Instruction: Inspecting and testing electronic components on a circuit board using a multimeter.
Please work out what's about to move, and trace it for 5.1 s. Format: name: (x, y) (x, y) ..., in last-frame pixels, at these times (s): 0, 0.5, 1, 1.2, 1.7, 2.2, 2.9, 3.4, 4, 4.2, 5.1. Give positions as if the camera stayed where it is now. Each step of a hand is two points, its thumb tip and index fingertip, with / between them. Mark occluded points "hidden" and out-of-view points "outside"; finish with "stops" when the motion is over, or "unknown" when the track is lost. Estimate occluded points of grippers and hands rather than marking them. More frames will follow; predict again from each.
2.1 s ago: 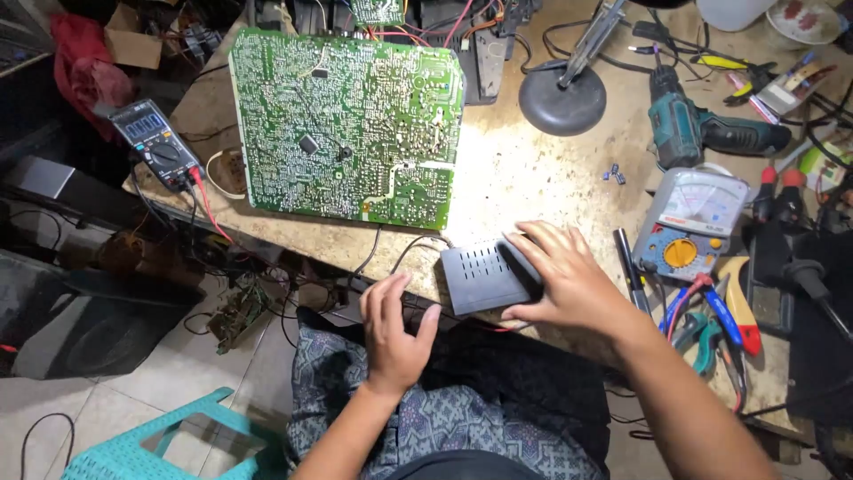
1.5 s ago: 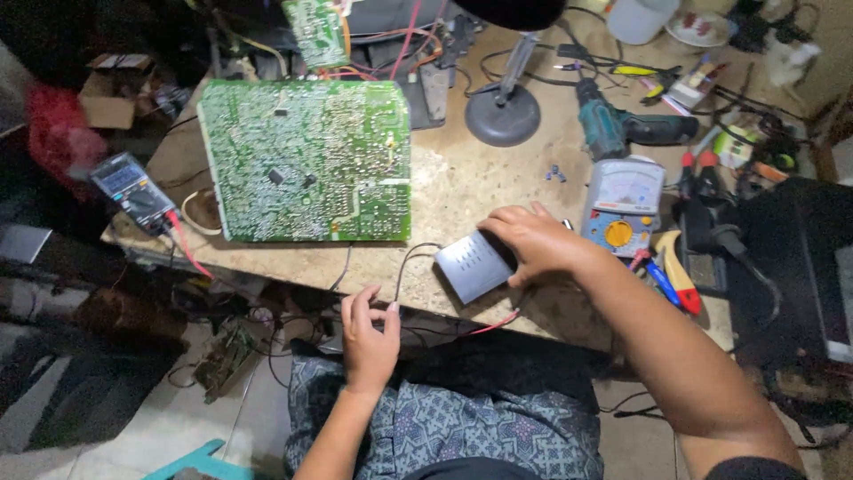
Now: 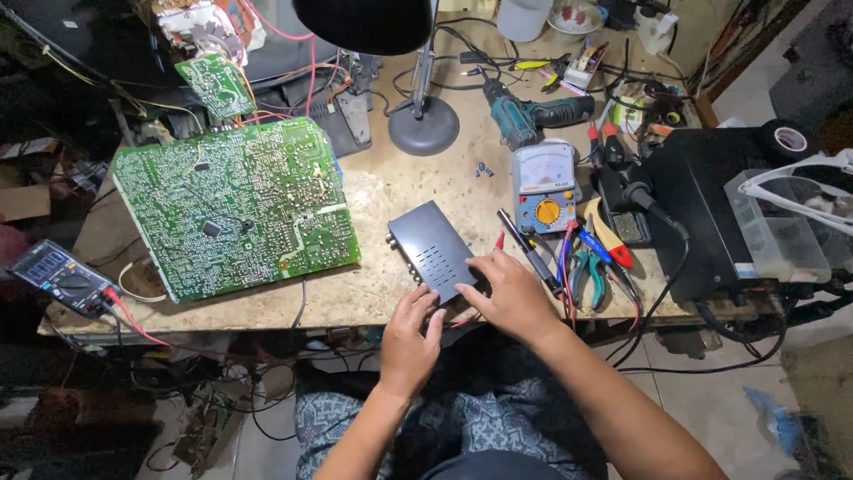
vented metal cover: (433, 249) (428, 252) (423, 264) (424, 261) (424, 263) (425, 266) (436, 228) (464, 178) (412, 158) (412, 156) (416, 147)
set-top box chassis with green circuit board: (429, 253) (424, 259) (424, 276) stops
left hand: (443, 312)/(438, 292) (410, 299)/(406, 280) (398, 302)/(370, 284) (396, 301)/(371, 283) (388, 305)/(371, 286) (381, 306)/(371, 291) (381, 280)/(369, 265) (368, 310)/(348, 293) (289, 415)/(271, 407) (288, 418)/(264, 409) (307, 417)/(277, 402)
right hand: (462, 288)/(467, 262) (447, 304)/(457, 242) (477, 291)/(471, 237) (477, 290)/(475, 259) (480, 288)/(475, 269) (482, 293)/(478, 268) (506, 249)/(503, 214) (523, 183)/(522, 177) (446, 139)/(451, 144) (443, 135)/(450, 142) (446, 130)/(453, 115)

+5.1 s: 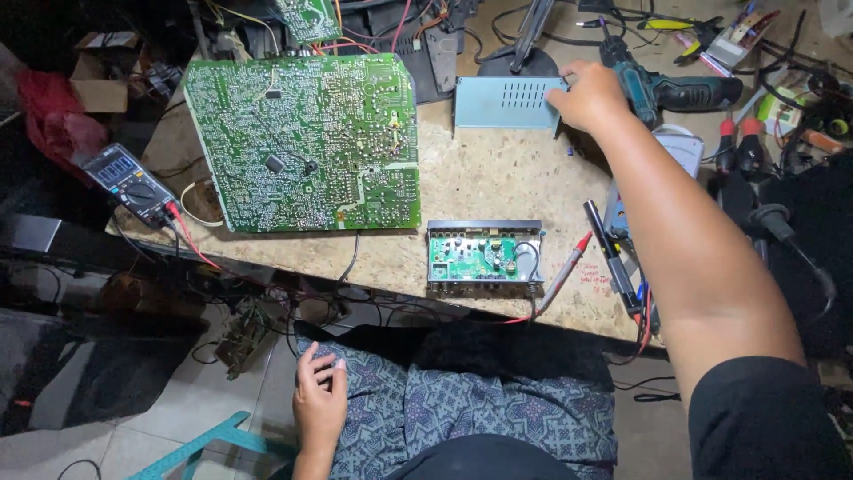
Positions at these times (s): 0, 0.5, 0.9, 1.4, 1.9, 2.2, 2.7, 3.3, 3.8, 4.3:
set-top box chassis with green circuit board: (484, 256) (484, 256) (484, 256) (508, 233) (494, 301) (460, 279) (445, 280) (454, 284) (477, 292) (490, 269)
multimeter test leads with red-tipped probe: (568, 267) (568, 267) (568, 267) (568, 267) (568, 267) (568, 267) (580, 313) (587, 296) (589, 282) (589, 278)
left hand: (341, 365)/(315, 344) (406, 359)/(410, 350) (478, 352)/(475, 334) (499, 335)/(478, 300) (463, 355)/(459, 326) (425, 324)/(428, 296) (392, 291)/(398, 279) (399, 290)/(411, 285) (425, 286)/(436, 277) (437, 271)/(447, 263)
right hand: (549, 91)/(561, 72) (496, 179)/(498, 176) (485, 234)/(491, 224) (536, 228)/(545, 213) (522, 303)/(526, 278) (525, 292)/(523, 269) (559, 253)/(564, 252) (547, 229)/(551, 241) (540, 234)/(540, 230) (542, 228)/(531, 223)

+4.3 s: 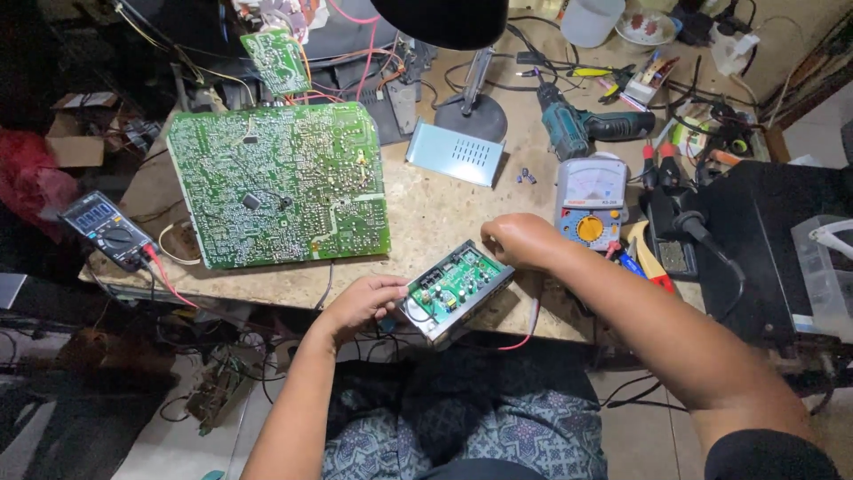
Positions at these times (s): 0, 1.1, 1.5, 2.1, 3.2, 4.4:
set-top box chassis with green circuit board: (456, 289) (479, 269) (473, 260) (470, 254) (467, 261) (469, 278)
black power cord with plug: hidden (394, 286) (394, 286) hidden hidden (384, 348)
left hand: (406, 293)/(415, 286) (457, 322)/(438, 303) (422, 273)/(412, 267) (414, 260)/(410, 251) (411, 274)/(407, 256) (390, 356)/(386, 363)
right hand: (499, 248)/(489, 245) (532, 266)/(532, 247) (531, 267)/(537, 245) (526, 256)/(527, 240) (524, 263)/(524, 251) (450, 409)/(446, 388)

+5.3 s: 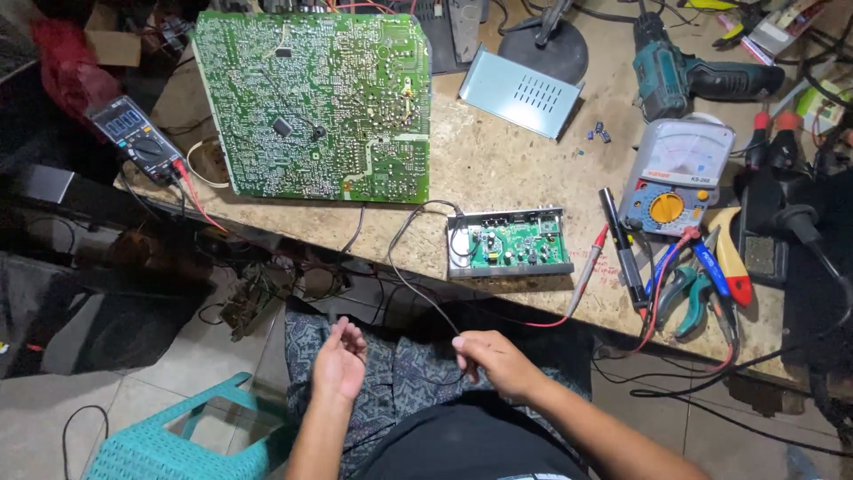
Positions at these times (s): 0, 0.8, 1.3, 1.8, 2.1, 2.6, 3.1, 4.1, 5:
black power cord with plug: (446, 320) (231, 304) (203, 255) (208, 234) (208, 230) stops
left hand: (336, 326)/(344, 318) (237, 322)/(246, 304) (203, 267)/(206, 264) (209, 239)/(209, 236) (210, 233)/(208, 230) (208, 229)/(207, 228) stops
right hand: (455, 341)/(463, 368) (465, 345)/(462, 363) (516, 334)/(513, 336) (526, 363)/(524, 362) (524, 368)/(523, 367) (519, 369)/(518, 369) (568, 280)/(582, 258) (571, 276)/(576, 256) (581, 238)/(577, 238)

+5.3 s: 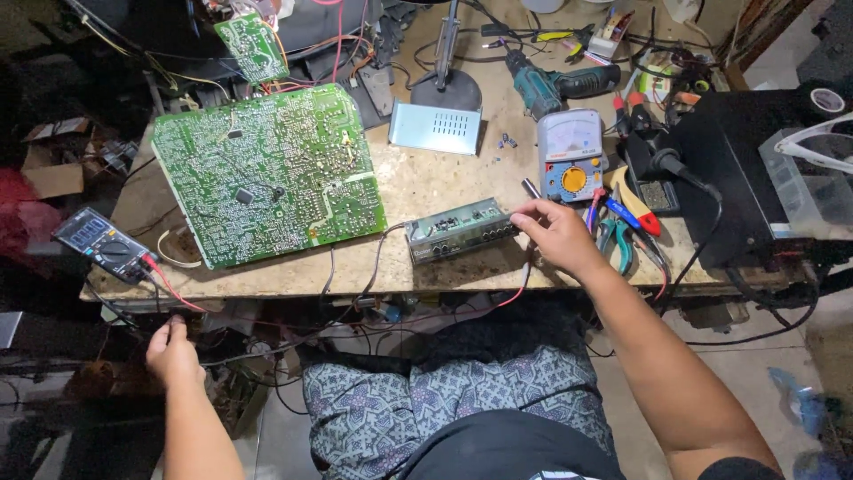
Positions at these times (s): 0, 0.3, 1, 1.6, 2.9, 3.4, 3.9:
black digital multimeter: (105, 245) (105, 245) (105, 245) (105, 245) outside outside outside
multimeter test leads with red-tipped probe: (526, 263) (526, 263) (526, 263) (526, 263) (526, 263) (526, 263) (533, 305)
left hand: (176, 316)/(176, 318) (177, 316)/(177, 316) (112, 142)/(121, 133) (153, 97)/(156, 91) outside unknown
right hand: (514, 217)/(511, 218) (516, 232)/(514, 230) (530, 236)/(529, 225) (543, 245)/(540, 234) (545, 230)/(541, 221) (524, 236)/(523, 222) (538, 308)/(546, 303)

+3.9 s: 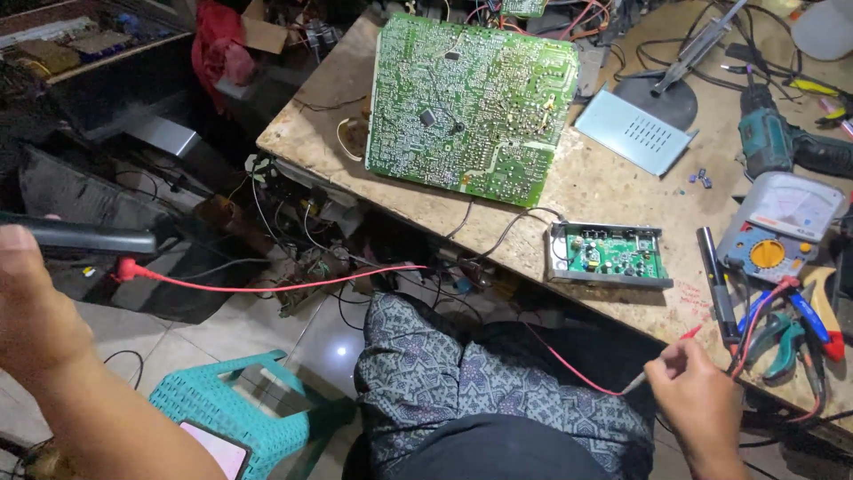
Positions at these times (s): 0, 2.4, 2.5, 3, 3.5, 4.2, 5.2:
black digital multimeter: (80, 240) hidden hidden (770, 249) (698, 312) (667, 207) (709, 205)
multimeter test leads with red-tipped probe: (660, 363) (371, 276) (367, 274) (356, 256) (504, 414) (528, 403) (579, 383)
left hand: (16, 246)/(9, 222) (336, 258)/(368, 242) (316, 267)/(351, 243) (309, 250)/(330, 229) (533, 398)/(554, 421) (546, 375)/(566, 412) (612, 363)/(623, 397)
right hand: (653, 366)/(663, 366) outside outside (848, 239)/(753, 234) (768, 273)/(701, 272) (664, 199)/(711, 170) (711, 200)/(719, 183)

